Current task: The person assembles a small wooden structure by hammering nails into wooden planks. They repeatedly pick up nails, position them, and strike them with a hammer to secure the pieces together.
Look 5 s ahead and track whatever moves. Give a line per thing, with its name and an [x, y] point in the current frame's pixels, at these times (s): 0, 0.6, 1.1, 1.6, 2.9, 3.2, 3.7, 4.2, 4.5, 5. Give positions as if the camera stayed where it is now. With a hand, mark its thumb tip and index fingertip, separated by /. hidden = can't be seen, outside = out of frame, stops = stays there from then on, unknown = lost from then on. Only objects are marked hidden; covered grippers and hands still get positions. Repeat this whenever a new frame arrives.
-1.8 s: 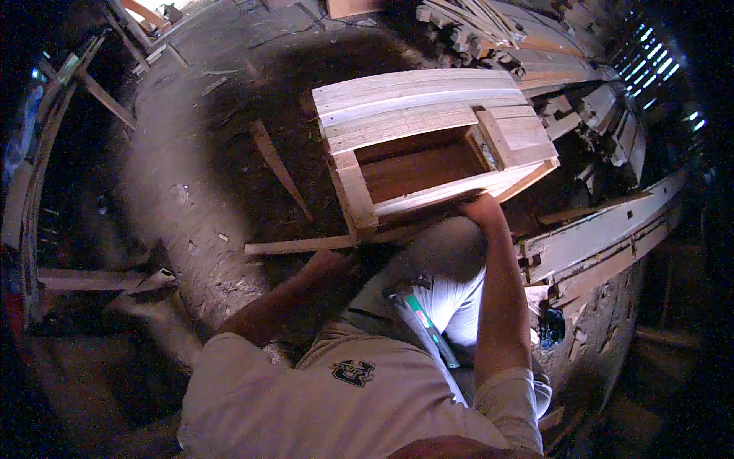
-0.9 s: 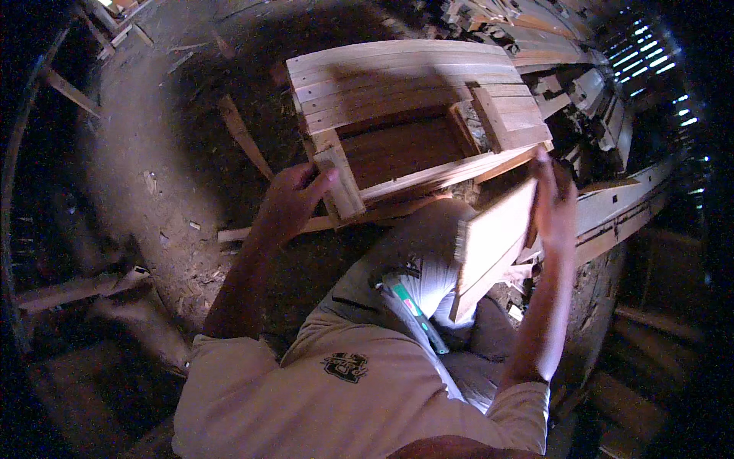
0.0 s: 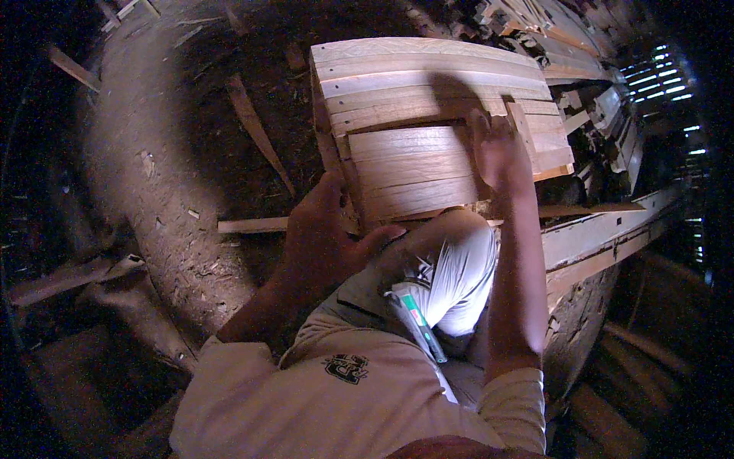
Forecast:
left hand: [394, 227]/[353, 180] [394, 235]/[355, 189] [393, 244]/[362, 177] [395, 235]/[364, 169] [403, 233]/[343, 162] [403, 232]/[346, 162] [406, 231]/[350, 161] [384, 225]/[333, 170] [367, 219]/[313, 167] [355, 223]/[300, 174]
right hand: [462, 132]/[475, 119] [468, 137]/[473, 141] [461, 125]/[468, 127] [475, 140]/[477, 121] [482, 143]/[489, 122] [481, 143]/[490, 122] [476, 143]/[486, 125] [461, 142]/[472, 123] [448, 139]/[462, 123] [446, 136]/[458, 124]

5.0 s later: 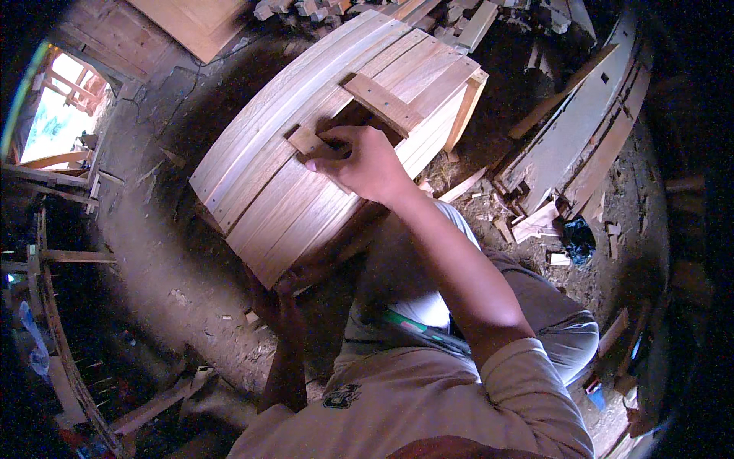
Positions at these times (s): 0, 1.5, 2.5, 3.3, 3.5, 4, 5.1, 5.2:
green-handled claw hammer: [411, 326] [411, 326] [392, 281] [268, 242] stops
left hand: [299, 279]/[237, 268] [316, 271]/[259, 251] [307, 274]/[261, 247] [297, 280]/[258, 255] [226, 267]/[235, 260] [196, 252]/[207, 241] [210, 240]/[216, 235] [212, 237]/[216, 232]
right hand: [308, 167]/[327, 140] [353, 154]/[362, 124] [436, 313]/[427, 288] [363, 272]/[316, 238] [362, 269]/[317, 237] [357, 267]/[314, 234] stops

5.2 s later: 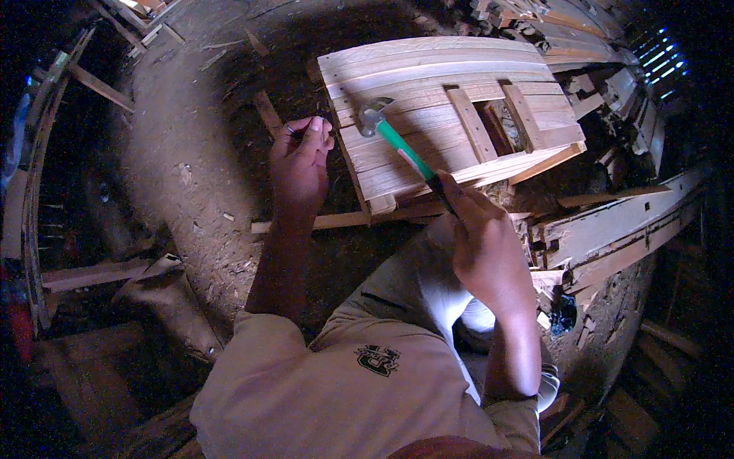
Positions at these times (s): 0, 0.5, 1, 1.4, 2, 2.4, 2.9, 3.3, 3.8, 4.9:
green-handled claw hammer: [406, 153] [406, 152] [407, 152] [407, 152] [407, 151] [407, 151] [411, 151] [408, 144] [410, 124] [403, 136]
thin metal nail: [298, 131] [337, 114] [341, 113] [345, 116] [350, 119] [353, 120] [358, 127] stops
left hand: [311, 120]/[314, 119] [340, 118]/[335, 118] [339, 119]/[337, 117] [340, 123]/[335, 120] [340, 125]/[340, 123] [342, 126]/[341, 124] [348, 132]/[349, 131] stops
right hand: [466, 224]/[447, 176] [466, 226]/[450, 177] [462, 228]/[446, 174] [460, 227]/[445, 177] [462, 232]/[446, 175] [462, 232]/[447, 177] [462, 229]/[450, 177] [472, 233]/[453, 168] [465, 234]/[453, 166] [464, 246]/[445, 186]

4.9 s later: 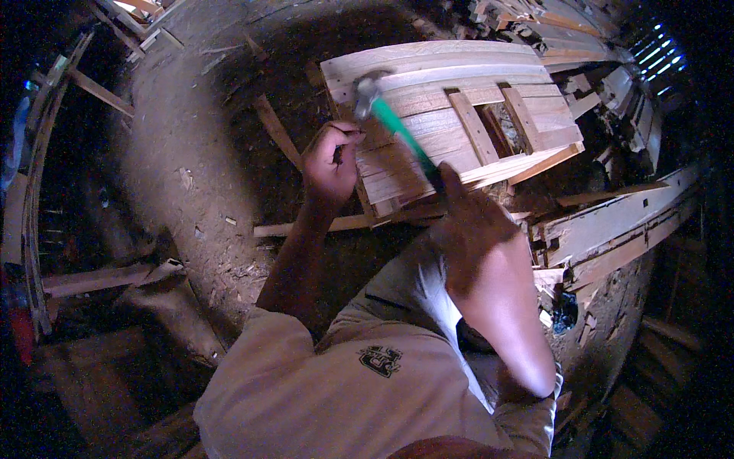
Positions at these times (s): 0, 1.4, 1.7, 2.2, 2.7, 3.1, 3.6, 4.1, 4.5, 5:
green-handled claw hammer: [408, 140] [535, 198] [539, 243] [543, 267] [537, 278] [532, 277] [532, 282] [535, 289] [532, 264] [508, 149]
left hand: [352, 137]/[353, 137] [328, 133]/[331, 129] [326, 54]/[325, 56] [371, 51]/[371, 43] [323, 208]/[332, 201] [318, 210]/[322, 205] [335, 76]/[331, 71] [392, 96]/[390, 99] [432, 222]/[432, 172] [357, 153]/[332, 130]
right hand: [468, 247]/[449, 188] [524, 257]/[536, 233] [525, 285]/[532, 270] [524, 309]/[533, 295] [523, 316]/[529, 304] [517, 316]/[524, 304] [513, 321]/[524, 308] [512, 330]/[525, 317] [525, 318]/[530, 298] [499, 205]/[512, 203]

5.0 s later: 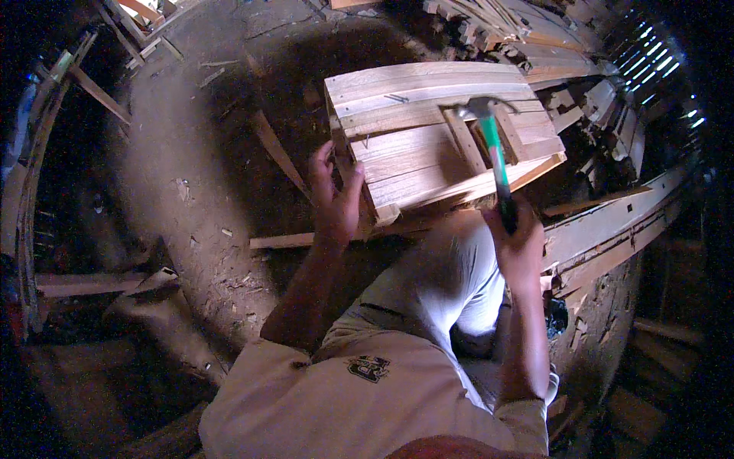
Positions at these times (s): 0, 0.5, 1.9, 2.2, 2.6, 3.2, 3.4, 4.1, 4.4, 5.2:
slatted wooden panel: [415, 162] [414, 171] [403, 175] [399, 171] [409, 168] [417, 164] [417, 165] [414, 168] [410, 167] [417, 166]
green-handled claw hammer: [497, 161] [477, 109] [489, 114] [488, 115] [493, 113] [495, 108] [497, 110] [492, 109] [489, 112] [496, 115]
left hand: [358, 165]/[335, 143] [359, 158]/[350, 143] [352, 172]/[343, 155] [350, 166]/[335, 146] [399, 214]/[355, 163] [406, 217]/[358, 163] [406, 217]/[360, 162] [465, 230]/[458, 190] [418, 207]/[413, 167] [415, 218]/[419, 160]
right hand: [489, 212]/[501, 210] [460, 161]/[485, 151] [455, 161]/[483, 156] [455, 164]/[477, 155] [454, 158]/[475, 139] [459, 156]/[479, 152] [460, 158]/[480, 152] [458, 158]/[477, 139] [452, 161]/[479, 138] [503, 172]/[501, 173]

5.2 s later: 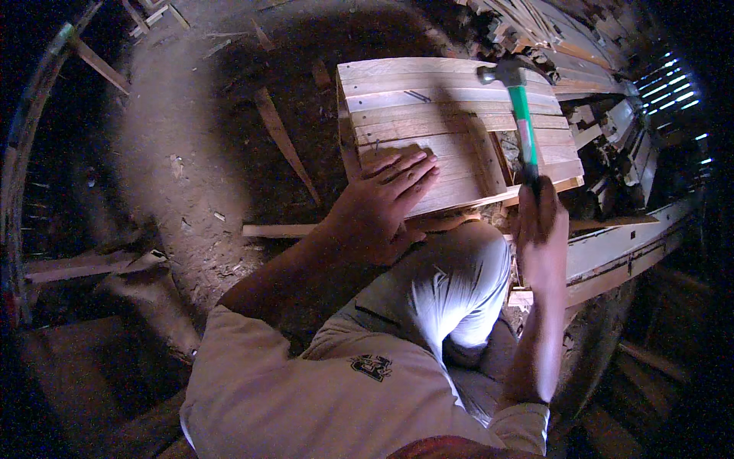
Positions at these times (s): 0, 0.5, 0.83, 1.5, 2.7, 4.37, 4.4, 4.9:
green-handled claw hammer: [524, 130] [437, 170] [430, 174] [433, 174] [488, 142] [510, 125] [521, 128] [435, 170]
left hand: [423, 231]/[434, 169] [410, 223]/[429, 174] stops
right hand: [523, 194]/[520, 193] [478, 249]/[477, 212] [479, 244]/[479, 205] [474, 255]/[474, 220] [495, 237]/[501, 203] [517, 230]/[527, 190] [526, 228]/[538, 187] [479, 245]/[478, 210]

